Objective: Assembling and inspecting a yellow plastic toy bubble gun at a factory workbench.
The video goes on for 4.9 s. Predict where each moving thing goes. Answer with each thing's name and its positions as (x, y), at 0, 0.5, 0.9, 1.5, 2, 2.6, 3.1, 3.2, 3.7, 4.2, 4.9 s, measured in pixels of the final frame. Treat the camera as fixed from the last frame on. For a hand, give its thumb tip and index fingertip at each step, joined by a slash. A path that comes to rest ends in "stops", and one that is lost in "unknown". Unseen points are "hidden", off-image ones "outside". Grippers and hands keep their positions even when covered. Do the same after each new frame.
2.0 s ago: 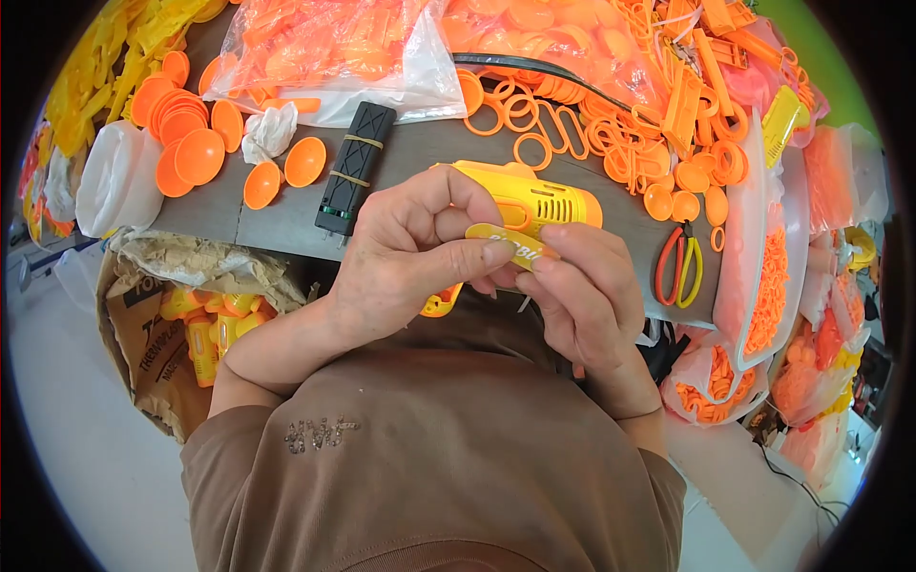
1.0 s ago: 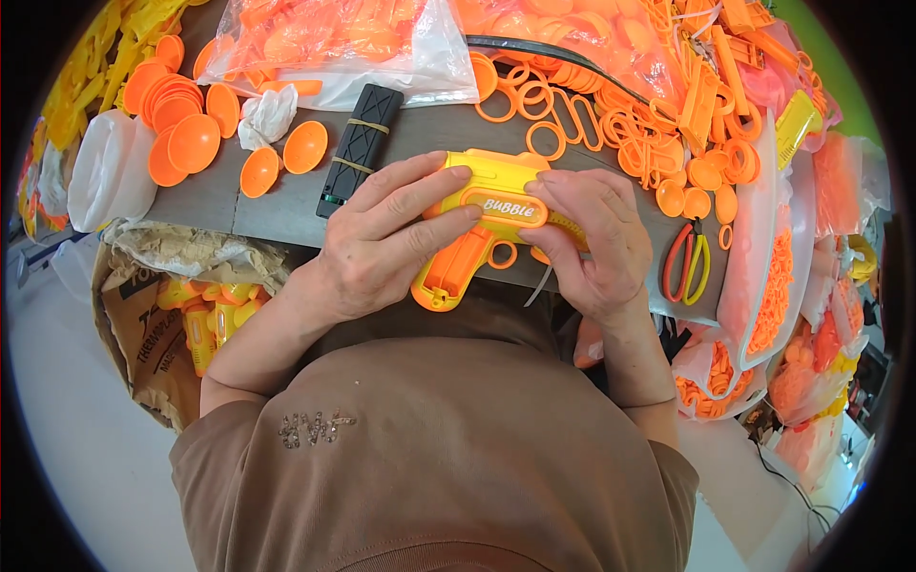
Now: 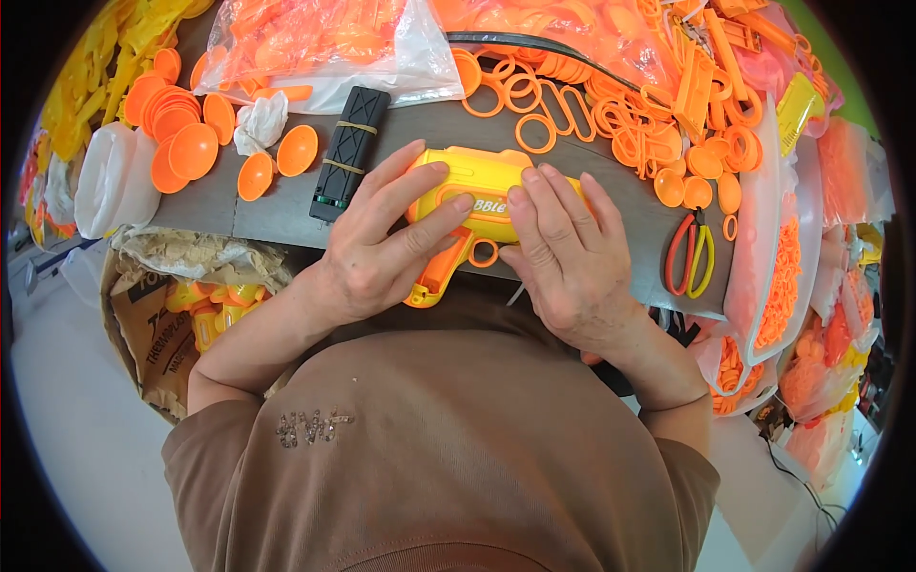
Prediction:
yellow toy bubble gun: (487, 190) (488, 192) (526, 188) (486, 209) (514, 193) (492, 177) (492, 177) (488, 190) (503, 178) (527, 192) hidden
yellow BUBBLE label plate: (487, 206) (484, 201) (477, 171) hidden hidden hidden hidden hidden hidden hidden hidden
orange oval trim ring: (578, 113) (578, 113) (578, 113) (578, 113) (570, 102) (569, 237) (529, 212) (541, 197) (506, 191) (523, 192) hidden
left hand: (428, 228)/(467, 202) (433, 222)/(466, 197) (454, 201)/(455, 144) (433, 215)/(420, 134) (473, 228)/(494, 171) (548, 235)/(553, 189) (488, 230)/(481, 206) (473, 221)/(482, 167) (460, 227)/(499, 191) (458, 223)/(490, 169) unknown
right hand: (519, 253)/(519, 194) (513, 246)/(517, 195) (598, 247)/(641, 157) (485, 195)/(475, 155) (569, 109)/(588, 109) (582, 213)/(577, 202) (542, 231)/(545, 191) (552, 216)/(549, 175) (533, 217)/(522, 175) (725, 186)/(728, 177) (712, 172)/(716, 163)

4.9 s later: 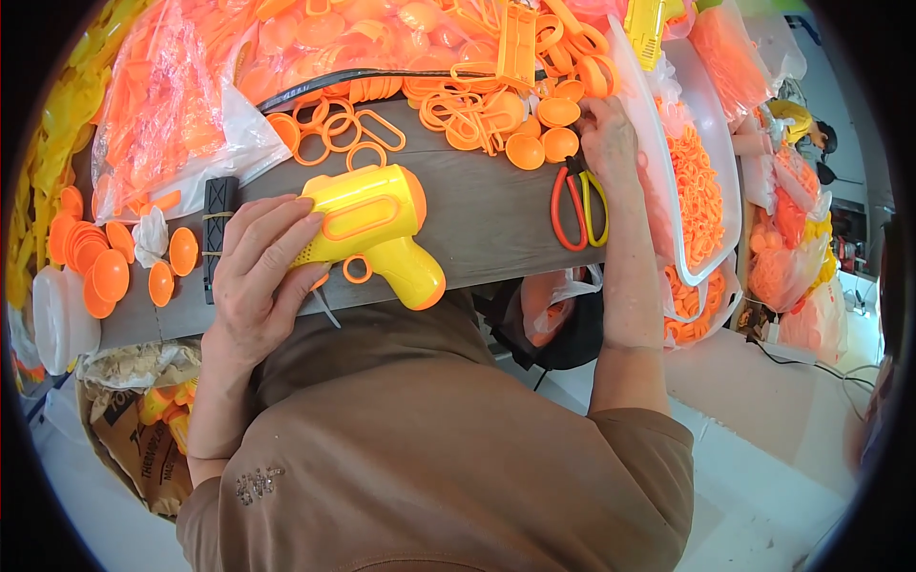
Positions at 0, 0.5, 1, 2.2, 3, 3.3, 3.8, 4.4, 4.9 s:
yellow toy bubble gun: hidden hidden hidden (354, 250) (354, 250) (353, 218) stops
orange oval trim ring: hidden hidden hidden hidden (345, 234) (364, 214) (370, 213) stops
yellow BUBBLE label plate: hidden hidden hidden (408, 156) (381, 202) (444, 182) (371, 211) stops
right hand: (581, 118)/(583, 108) (578, 126)/(581, 117) (580, 124)/(588, 111) (407, 182)/(399, 104) (424, 210)/(414, 188) (471, 194)/(468, 157) (401, 214)/(392, 168) (404, 220)/(392, 172) (402, 200)/(390, 172)

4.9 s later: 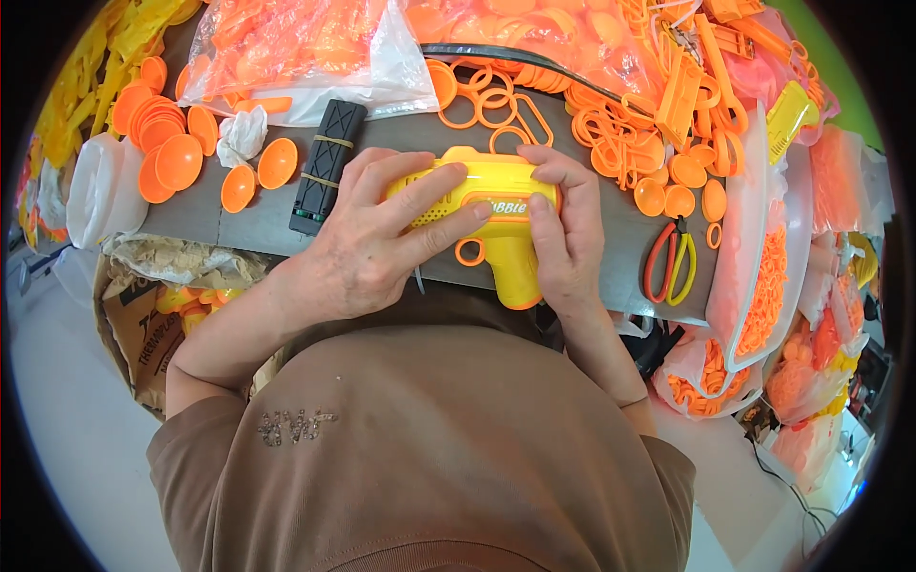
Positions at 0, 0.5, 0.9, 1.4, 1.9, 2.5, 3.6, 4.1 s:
yellow toy bubble gun: (484, 197) (523, 208) (426, 229) (199, 349) hidden hidden hidden hidden
orange oval trim ring: (501, 207) (531, 224) (429, 264) hidden hidden hidden hidden hidden
yellow BUBBLE label plate: (505, 207) (530, 224) (426, 265) hidden hidden hidden hidden hidden
left hand: (416, 239)/(480, 209) (476, 239)/(505, 133) (405, 297)/(422, 174) (200, 365)/(179, 352) (168, 32)/(168, 22) unknown
right hand: (537, 201)/(537, 170) (570, 216)/(571, 140) (453, 260)/(441, 155) (421, 219)/(399, 165) (448, 227)/(427, 188) (531, 158)/(535, 103) (574, 155)/(575, 141) (702, 77)/(719, 68)

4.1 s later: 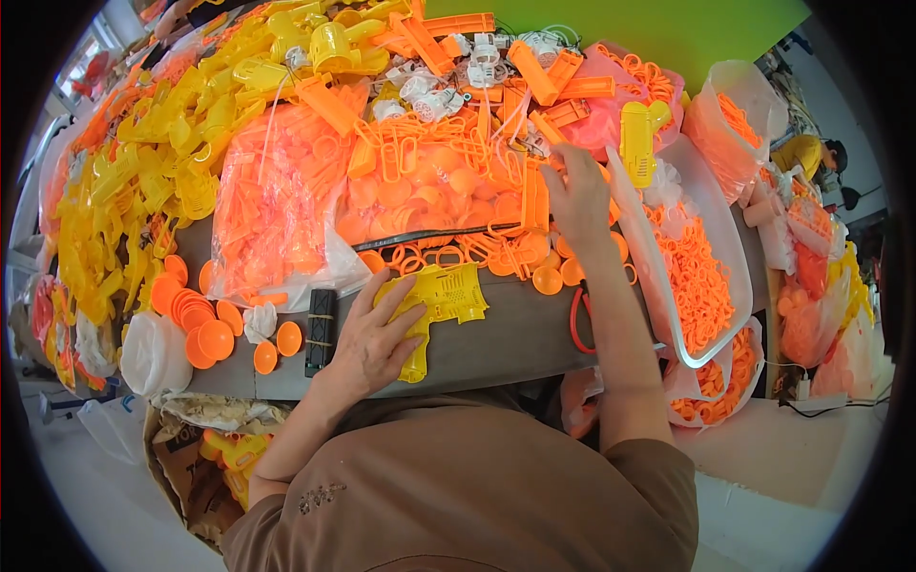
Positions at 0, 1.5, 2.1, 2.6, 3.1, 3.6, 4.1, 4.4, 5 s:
yellow gun half shell: (439, 297) (425, 303) stops
white bubble motor with tube: hidden (496, 47) outside (294, 16) (297, 26) (291, 0) (377, 124) (409, 208) (457, 276)
orange battery compartment: hidden hidden (412, 81) (355, 166) (326, 183) (334, 132) (371, 191) (392, 224) (392, 224)
left hand: (416, 341)/(421, 311) (383, 327)/(381, 301) (382, 75)/(356, 33) (310, 39)/(320, 21) (303, 57)/(305, 26) (306, 15)/(310, 12) (381, 161)/(387, 143) (405, 238)/(407, 221) (439, 309)/(438, 275)
right hand: (546, 166)/(555, 149) (500, 41)/(518, 33) outside (390, 5)/(387, 16) (358, 8)/(367, 19) outside (423, 174)/(421, 159) (445, 249)/(433, 249) (444, 315)/(442, 310)

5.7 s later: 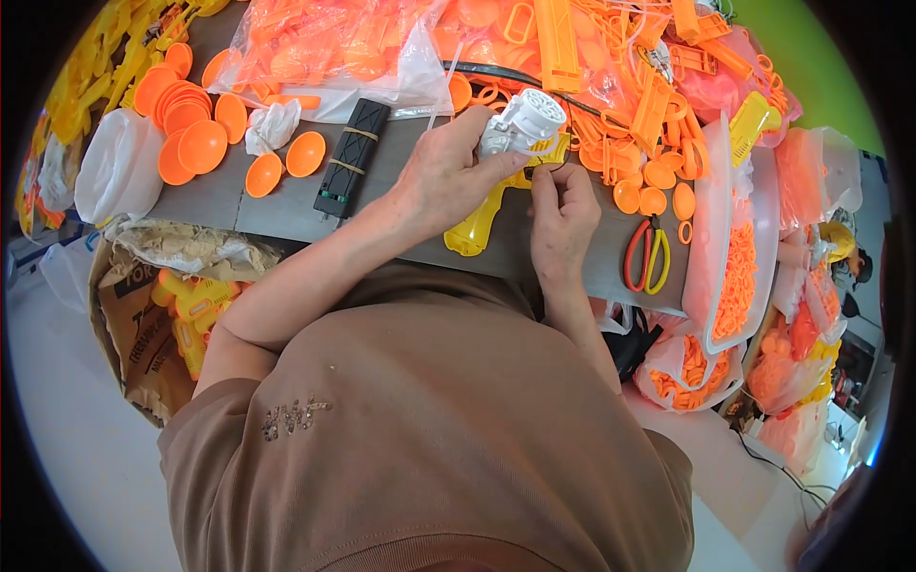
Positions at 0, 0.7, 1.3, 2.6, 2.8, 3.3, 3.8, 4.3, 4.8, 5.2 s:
white bubble motor with tube: (522, 126) (522, 126) (550, 132) (567, 141) (563, 138) (557, 148) (556, 150) (536, 159) (538, 170) (544, 174)
orange battery compartment: (558, 43) (558, 43) (558, 43) (558, 43) (558, 43) (600, 48) (457, 140) (468, 174) (480, 162) (485, 156)
left hand: (523, 162)/(495, 147) (522, 162)/(489, 149) (531, 159)/(525, 123) (523, 247)/(547, 211) (513, 284)/(550, 273) (583, 94)/(602, 89) (433, 146)/(468, 106) (466, 197)/(478, 142) (474, 175)/(484, 145) (481, 166)/(478, 134)
right hand: (537, 170)/(538, 179) (528, 168)/(540, 171) (531, 198)/(547, 171) (588, 153)/(599, 125) (597, 151)/(598, 122) (597, 154)/(590, 126) (588, 160)/(588, 136) (548, 173)/(569, 146) (551, 189)/(573, 162) (559, 193)/(575, 168)

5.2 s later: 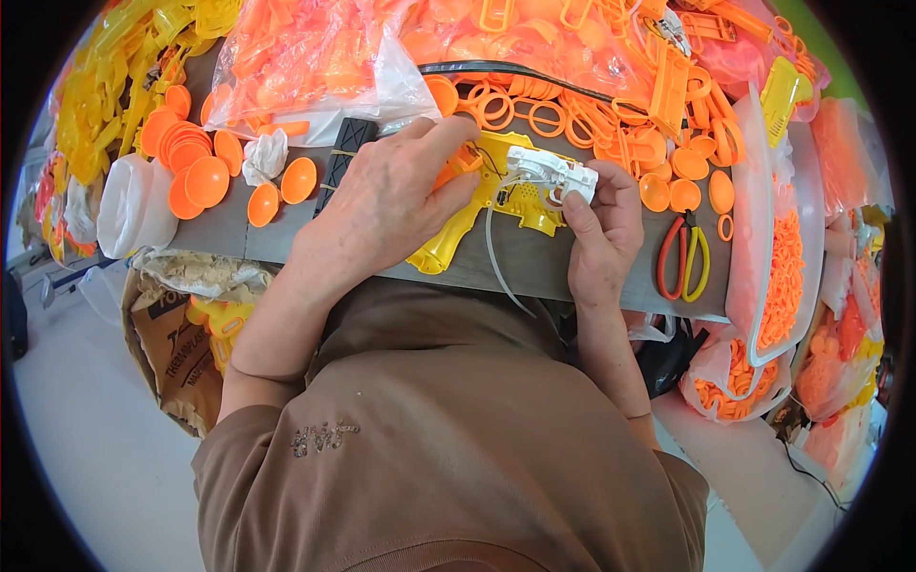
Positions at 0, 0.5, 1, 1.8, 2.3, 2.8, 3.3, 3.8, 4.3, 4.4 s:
yellow gun half shell: (484, 179) (497, 189) (501, 183) (492, 197) (491, 203) (511, 204) (515, 219) (496, 204) (485, 195) (490, 193)
white bubble motor with tube: (551, 176) (548, 175) (549, 172) (532, 155) (526, 156) (522, 152) (524, 188) (498, 161) (484, 152) (483, 151)
orange battery compartment: (458, 167) (475, 162) (476, 182) (417, 264) hidden hidden hidden (432, 186) (417, 172) (415, 182)
left hand: (471, 176)/(465, 141) (492, 168)/(487, 125) (473, 168)/(488, 129) (490, 164)/(479, 160) (484, 177)/(479, 177) (474, 190)/(488, 180) (474, 192)/(515, 157) (461, 179)/(472, 121) (461, 172)/(460, 111) (462, 170)/(460, 108)
right hand: (569, 196)/(586, 165) (570, 196)/(584, 164) (571, 194)/(586, 162) (532, 175)/(534, 151) (524, 165)/(536, 129) (516, 166)/(530, 128) (491, 190)/(513, 136) (495, 251)/(521, 155) (495, 226)/(522, 126) (496, 219)/(522, 113)

